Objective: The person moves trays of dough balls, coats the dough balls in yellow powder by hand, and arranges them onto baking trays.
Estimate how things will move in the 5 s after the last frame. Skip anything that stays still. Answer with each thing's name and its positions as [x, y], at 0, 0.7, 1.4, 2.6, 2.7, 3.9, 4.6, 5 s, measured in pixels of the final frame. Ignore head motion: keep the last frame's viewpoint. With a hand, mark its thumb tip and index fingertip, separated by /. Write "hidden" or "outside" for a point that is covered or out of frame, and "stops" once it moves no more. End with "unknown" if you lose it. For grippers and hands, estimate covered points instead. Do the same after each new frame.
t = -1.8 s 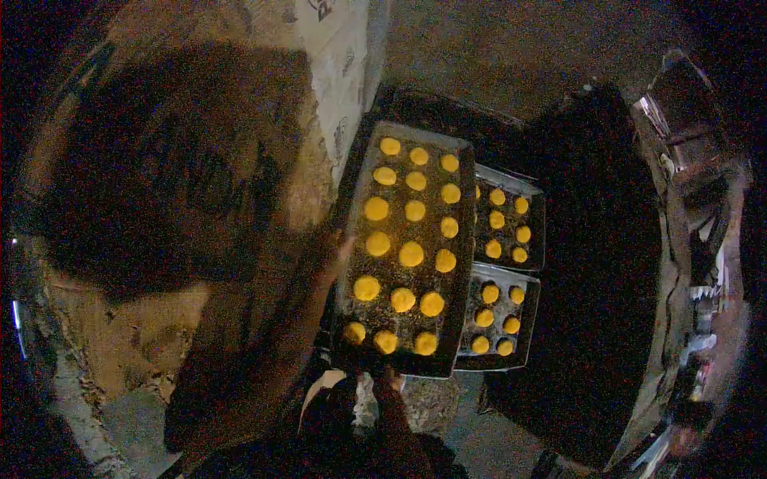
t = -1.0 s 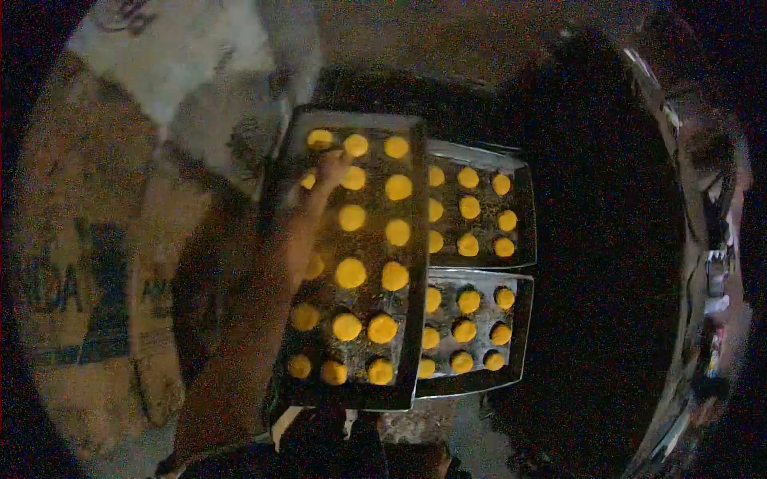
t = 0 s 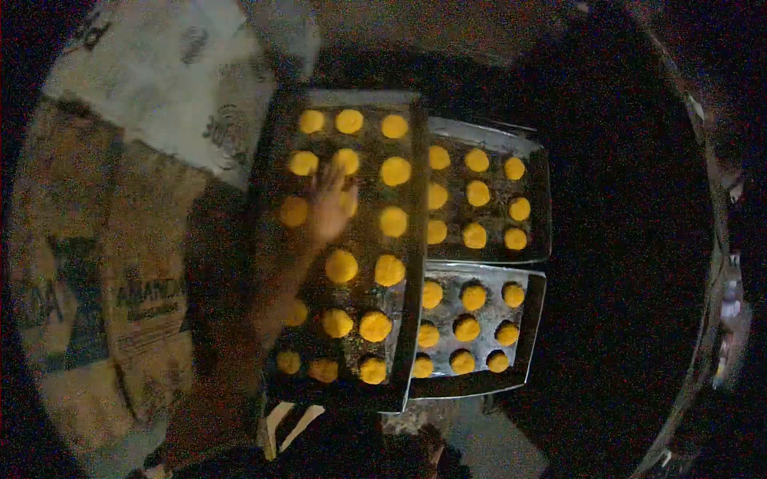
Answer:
left hand: [353, 195]/[346, 174] [271, 374]/[270, 358] unknown
right hand: [425, 421]/[427, 416] [388, 392]/[384, 382] outside outside outside unknown

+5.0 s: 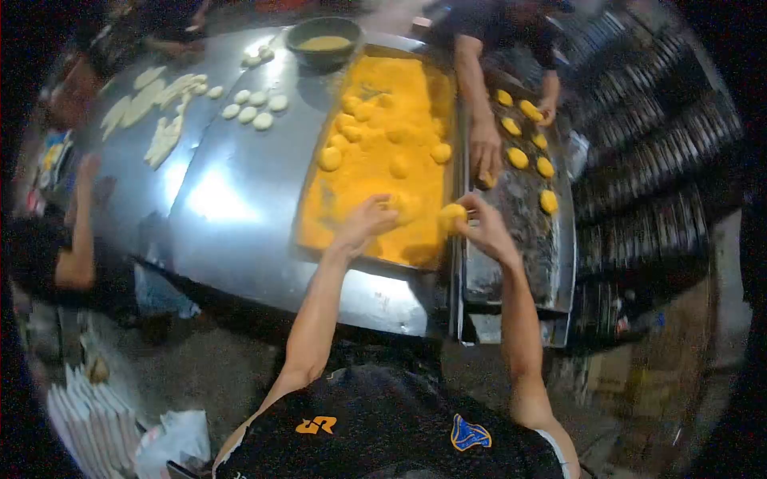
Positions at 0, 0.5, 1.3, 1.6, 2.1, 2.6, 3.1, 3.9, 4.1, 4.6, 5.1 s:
yellow dough ball: [401, 206] [490, 266] [480, 267] stops
yellow dough ball: [452, 217] [508, 272] [504, 272] [509, 277] stops
yellow dough ball: hidden hidden hidden hidden hidden hidden [461, 219] [516, 234] [500, 220] [487, 217] [487, 217]
yellow dough ball: hidden hidden hidden hidden hidden hidden hidden [433, 184] [433, 184] [433, 184] [446, 193]
left hand: [397, 215]/[392, 196] [481, 269]/[487, 257] [496, 287]/[486, 263] [456, 224]/[450, 220] [415, 230]/[417, 220] [381, 218]/[374, 206] [459, 221]/[455, 212] [461, 225]/[457, 218] [418, 220]/[416, 214] [361, 186]/[356, 178] [399, 183]/[388, 166]
right hand: [459, 224]/[464, 207] [523, 277]/[523, 264] [511, 291]/[508, 274] [517, 276]/[515, 267] [410, 182]/[412, 183] [424, 214]/[427, 206] [551, 267]/[550, 257] [532, 233]/[509, 225] [506, 221]/[497, 211] [452, 187]/[446, 181] [454, 195]/[464, 185]

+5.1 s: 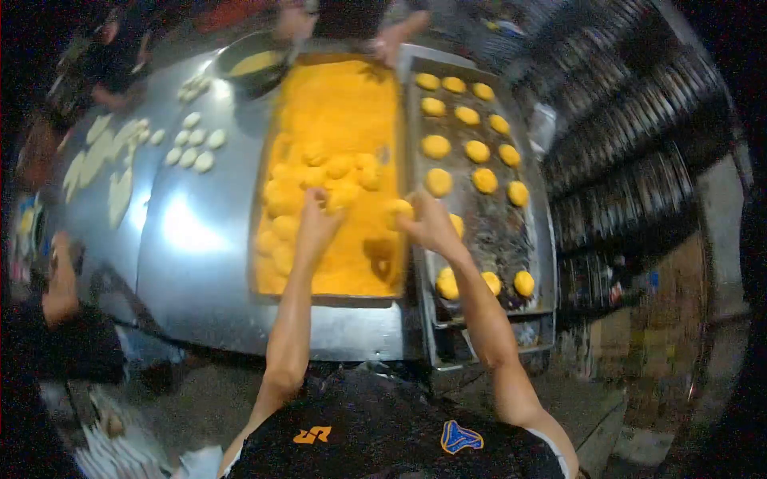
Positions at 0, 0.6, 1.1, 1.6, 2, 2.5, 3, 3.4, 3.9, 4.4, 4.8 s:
metal baking tray: [479, 192] [479, 192] [479, 192] [479, 192] [479, 192] [479, 192] [479, 192] [477, 199] [480, 198] [475, 233] [456, 255]
yellow dough ball: [339, 199] [508, 298] stops
yellow dough ball: [399, 213] [532, 271] stops
left hand: [345, 211]/[331, 194] [471, 243]/[476, 226] [454, 206]/[457, 186] [451, 207]/[450, 184] [458, 206]/[445, 186] [458, 295]/[454, 282] [473, 319]/[464, 295] [442, 367]/[432, 326] [422, 361]/[404, 329] [401, 335]/[385, 285] [456, 218]/[450, 203]
right hand: [407, 216]/[418, 202] [508, 244]/[508, 232] [516, 238]/[521, 223] [466, 188]/[477, 174] [517, 197]/[520, 188] [518, 290]/[522, 271] [499, 309]/[496, 285] [516, 315]/[516, 303] [495, 307]/[525, 316] [544, 348]/[558, 325] [554, 350]/[566, 328]

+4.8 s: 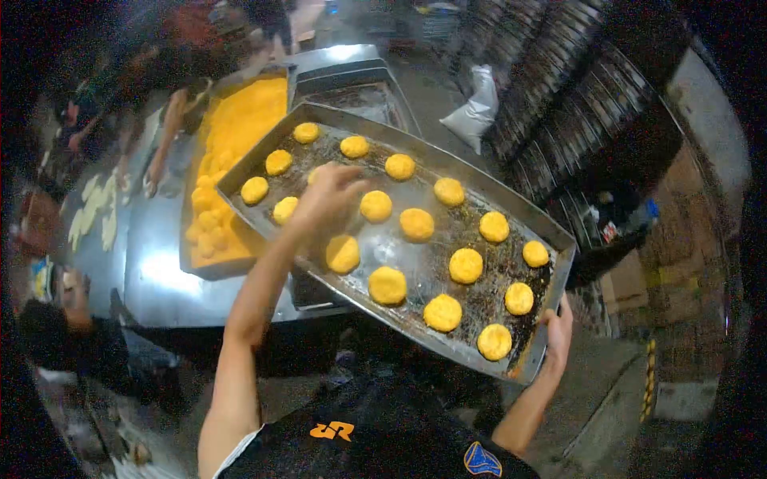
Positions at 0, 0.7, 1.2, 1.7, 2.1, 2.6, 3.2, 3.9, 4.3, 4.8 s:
left hand: [366, 185]/[358, 172] [420, 188]/[429, 176] [437, 172]/[436, 175] [451, 209]/[455, 190] [437, 264]/[424, 229] [343, 158]/[336, 159] [342, 152]/[344, 145] [311, 139]/[311, 131] [304, 222]/[291, 212] [270, 178]/[260, 170]

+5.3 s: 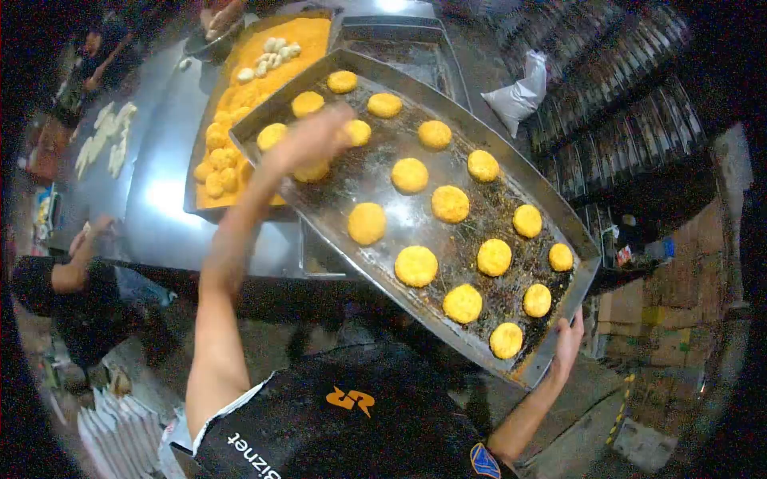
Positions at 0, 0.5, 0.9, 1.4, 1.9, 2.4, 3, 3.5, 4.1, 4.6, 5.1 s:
metal baking tray: [425, 213] [425, 214] [424, 212] [424, 215] [427, 216] [429, 215] [470, 234] [520, 244] [496, 235] [468, 222] [405, 259]
yellow dough ball: [449, 204] [449, 204] [460, 201] [472, 222] stops
left hand: [349, 144]/[348, 135] [383, 238]/[387, 200] [462, 209]/[466, 187] [455, 239]/[482, 228] [437, 206]/[455, 178] [502, 279]/[522, 255] [314, 162]/[292, 144] [279, 161]/[279, 174] [258, 160]/[267, 173] [311, 130]/[313, 132] [388, 105]/[394, 106]
right hand: [560, 319]/[571, 299] [559, 320]/[571, 298] [560, 321]/[574, 296] [559, 321]/[572, 296] [561, 319]/[574, 295] [562, 319]/[576, 295] [557, 322]/[568, 302] [559, 324]/[566, 306] [555, 342]/[565, 327] [507, 392]/[517, 392] [266, 429]/[283, 443]

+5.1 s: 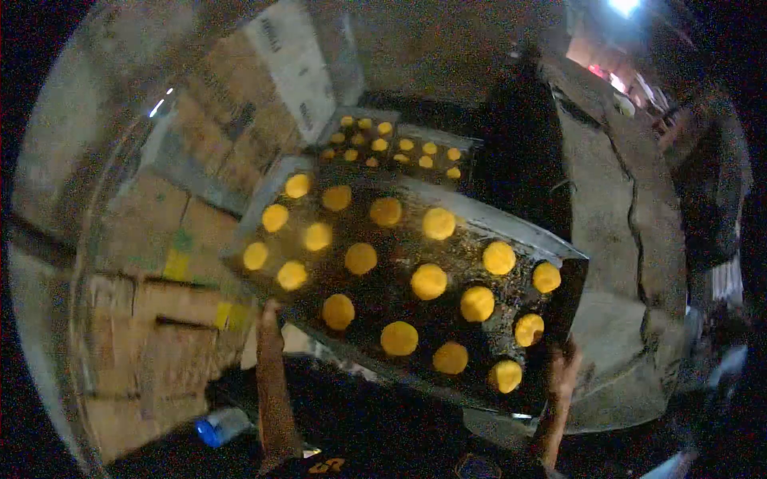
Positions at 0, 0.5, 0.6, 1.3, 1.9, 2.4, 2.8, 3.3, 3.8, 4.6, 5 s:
metal baking tray: [401, 275] [438, 238] [435, 230] [434, 209] [446, 216] [453, 219] [453, 188] [414, 144] [414, 144] hidden hidden
left hand: [271, 304]/[267, 301] [339, 205]/[345, 209] [346, 199]/[353, 202] [391, 146]/[392, 148] [318, 307]/[328, 318] [318, 294]/[325, 301] [338, 253]/[340, 263] [309, 210]/[305, 220] [639, 322]/[660, 311] [709, 332]/[703, 328] [740, 304]/[738, 302]
right hand: [553, 348]/[561, 333] [506, 359]/[513, 354] [486, 360]/[497, 356] [416, 343]/[424, 344] [422, 346]/[434, 346] [419, 324]/[435, 329] [415, 263]/[445, 279] [405, 257]/[415, 268] [528, 377]/[522, 370] [692, 420]/[687, 420] unknown

